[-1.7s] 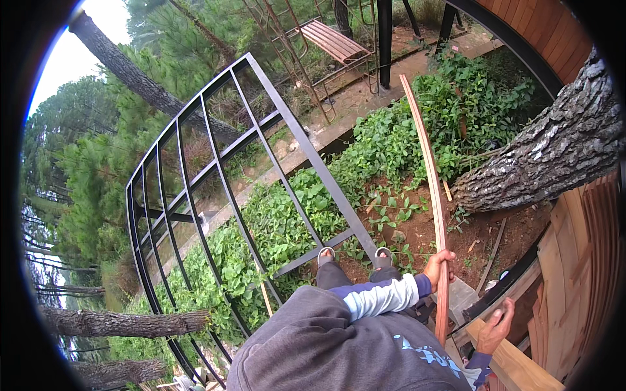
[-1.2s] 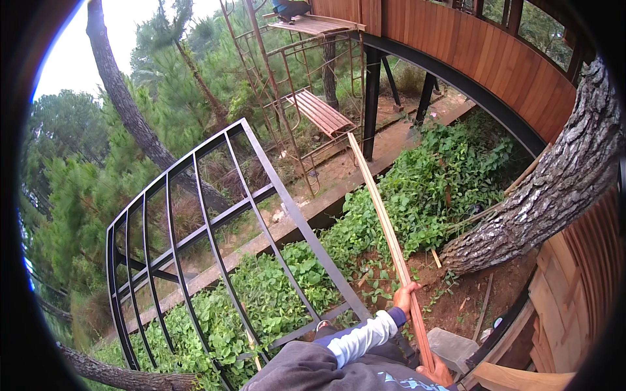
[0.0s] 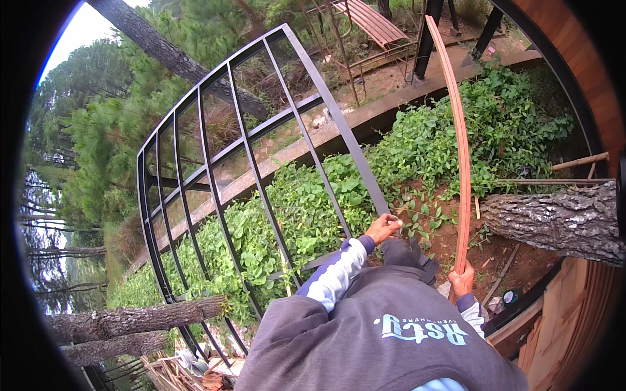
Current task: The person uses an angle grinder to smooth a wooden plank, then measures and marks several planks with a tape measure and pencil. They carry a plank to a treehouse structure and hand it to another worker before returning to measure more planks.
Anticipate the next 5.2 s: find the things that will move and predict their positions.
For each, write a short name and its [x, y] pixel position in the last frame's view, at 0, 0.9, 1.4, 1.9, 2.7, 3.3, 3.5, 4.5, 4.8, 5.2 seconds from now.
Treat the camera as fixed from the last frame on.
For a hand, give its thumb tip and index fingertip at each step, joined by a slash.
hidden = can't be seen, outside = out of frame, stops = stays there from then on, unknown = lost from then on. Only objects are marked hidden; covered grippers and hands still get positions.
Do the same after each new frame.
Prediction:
bundle of long reddish wooden planks: [462, 142] [451, 141] [419, 83] [386, 53] [329, 10] outside outside outside outside outside
left hand: [397, 224]/[388, 219] [334, 240]/[332, 244] [312, 188]/[313, 194] [289, 148]/[292, 155] [272, 96]/[272, 103] [262, 67]/[263, 74] [254, 56]/[256, 62] outside outside outside
right hand: [451, 272]/[454, 262] [457, 251]/[458, 251] [450, 193]/[452, 195] [423, 152]/[426, 156] [374, 81]/[378, 81] [347, 43]/[352, 43] [334, 25]/[340, 25] outside outside outside

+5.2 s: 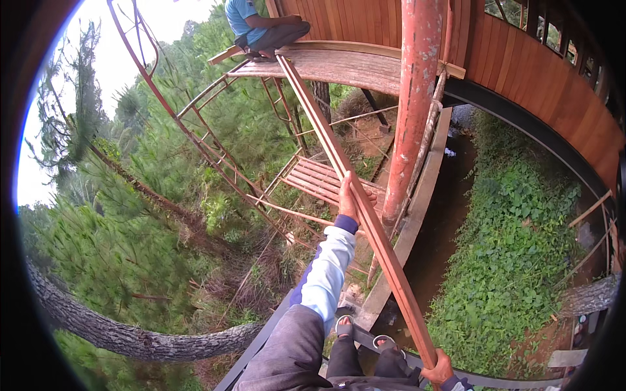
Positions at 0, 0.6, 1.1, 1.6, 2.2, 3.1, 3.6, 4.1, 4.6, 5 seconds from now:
bundle of long reddish wooden planks: [356, 192] [330, 159] [311, 137] [288, 113] [289, 75] [282, 32] [298, 38] stops
left hand: [344, 174]/[364, 188] [330, 160]/[342, 169] [330, 249]/[348, 253] [323, 218]/[331, 215] [317, 189]/[337, 190] [346, 114]/[356, 114] [342, 211]/[351, 218] [313, 335]/[319, 323] [312, 380]/[330, 351] [313, 379]/[342, 353]
right hand: [420, 368]/[430, 352] [352, 267]/[357, 270] [326, 206]/[330, 214] [372, 186]/[404, 165] [402, 138]/[416, 123] [409, 138]/[415, 136] [407, 136]/[415, 129] [400, 131]/[410, 119] [394, 120]/[403, 116] [413, 118]/[418, 116]

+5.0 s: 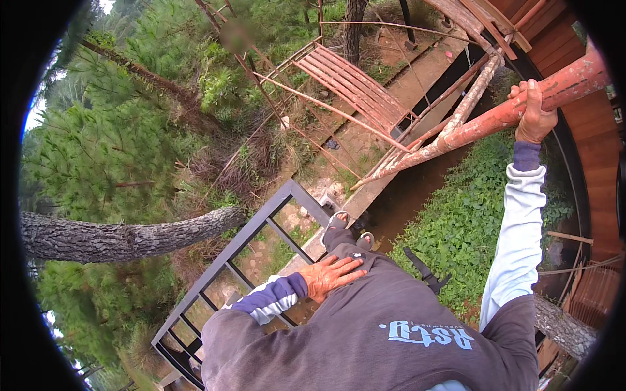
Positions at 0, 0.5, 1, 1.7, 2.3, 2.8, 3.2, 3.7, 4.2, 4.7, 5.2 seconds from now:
left hand: [327, 294]/[366, 270] [310, 288]/[352, 260] [298, 270]/[330, 245] [324, 233]/[344, 216] [323, 228]/[344, 213] [317, 238]/[339, 225] [311, 247]/[333, 234] [307, 266]/[329, 250] [303, 270]/[327, 251] [305, 265]/[326, 249] [304, 264]/[326, 246]
right hand: [530, 83]/[530, 82] [581, 71]/[577, 66] [570, 62]/[569, 65] [562, 62]/[566, 65] [562, 61]/[566, 62] [563, 64]/[566, 64] stops

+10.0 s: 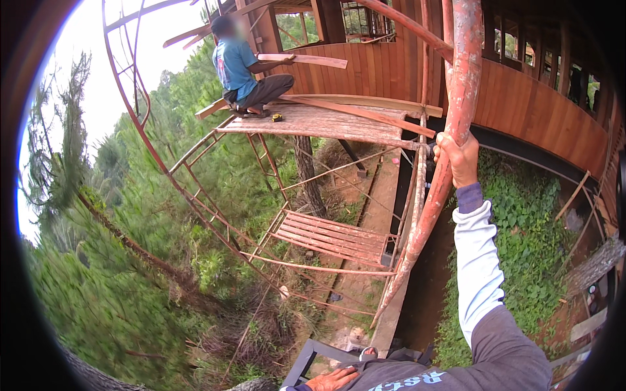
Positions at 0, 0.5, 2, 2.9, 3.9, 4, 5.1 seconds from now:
right hand: [440, 136]/[444, 133] [441, 136]/[444, 133] [441, 136]/[444, 134] [440, 137]/[444, 134] [438, 137]/[441, 133] [436, 137]/[439, 133] [447, 175]/[457, 166]

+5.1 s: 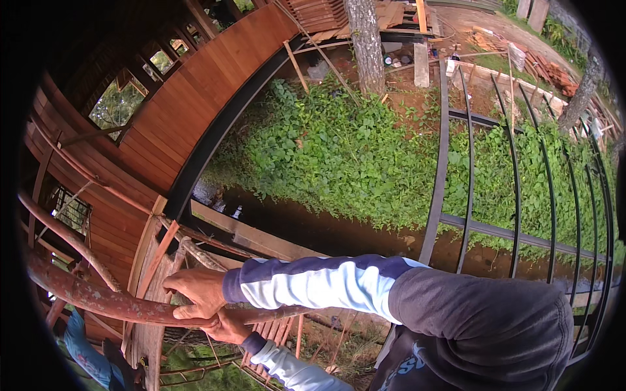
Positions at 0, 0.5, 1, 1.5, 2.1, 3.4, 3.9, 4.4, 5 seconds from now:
left hand: [215, 304]/[201, 309] [205, 326]/[192, 322] [315, 261]/[306, 257] [352, 242]/[345, 243] [338, 243]/[334, 250] [381, 130]/[378, 134] [411, 121]/[408, 125] [405, 37]/[402, 40] outside
right hand: [182, 314]/[176, 293] [466, 253]/[463, 250] [482, 237]/[481, 242] [489, 245]/[488, 249] [486, 192]/[486, 197] [491, 148]/[490, 154] [486, 104]/[486, 108] [487, 102]/[486, 106] [502, 67]/[502, 69]

